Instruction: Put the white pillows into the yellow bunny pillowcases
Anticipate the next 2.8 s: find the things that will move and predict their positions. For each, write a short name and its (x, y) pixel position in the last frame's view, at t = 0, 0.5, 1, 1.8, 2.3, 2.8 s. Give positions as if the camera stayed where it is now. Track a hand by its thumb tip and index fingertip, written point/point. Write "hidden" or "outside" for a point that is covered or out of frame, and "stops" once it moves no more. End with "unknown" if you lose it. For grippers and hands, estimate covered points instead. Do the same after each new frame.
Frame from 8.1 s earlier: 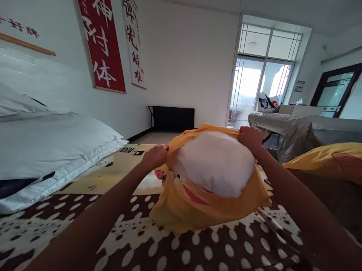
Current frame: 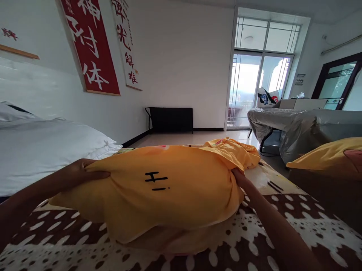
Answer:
yellow bunny pillowcase: (167, 192) (173, 165) (185, 217) (186, 220) (181, 215) (166, 216)
white pillow: hidden hidden hidden (188, 187) (181, 176) hidden
left hand: (113, 173)/(110, 175) (97, 136)/(83, 146) (144, 175)/(144, 171) (159, 185)/(154, 192) (136, 174)/(136, 174) (132, 157)/(125, 162)

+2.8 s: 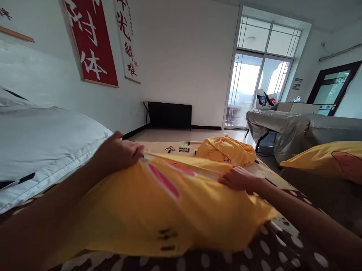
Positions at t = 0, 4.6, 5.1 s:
yellow bunny pillowcase: (173, 202) (164, 182) (185, 195)
white pillow: hidden (184, 232) (188, 191)
right hand: (223, 172)/(229, 175) (247, 132)/(248, 129) (236, 173)/(238, 177)

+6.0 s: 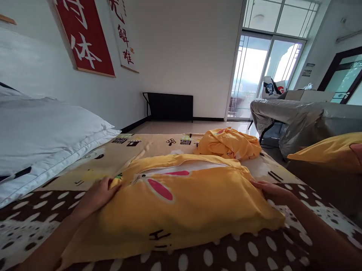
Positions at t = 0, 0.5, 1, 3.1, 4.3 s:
yellow bunny pillowcase: (181, 202) (186, 206) (186, 198) (184, 187) (188, 193)
white pillow: (184, 167) (192, 165) hidden hidden hidden
left hand: (123, 180)/(119, 182) (179, 176)/(180, 176) (175, 158)/(170, 164) (154, 156)/(148, 162) (154, 165)/(152, 174)
right hand: (248, 183)/(249, 189) (251, 191)/(245, 187) (216, 176)/(212, 166) (214, 155)/(222, 161) (217, 162)/(223, 169)

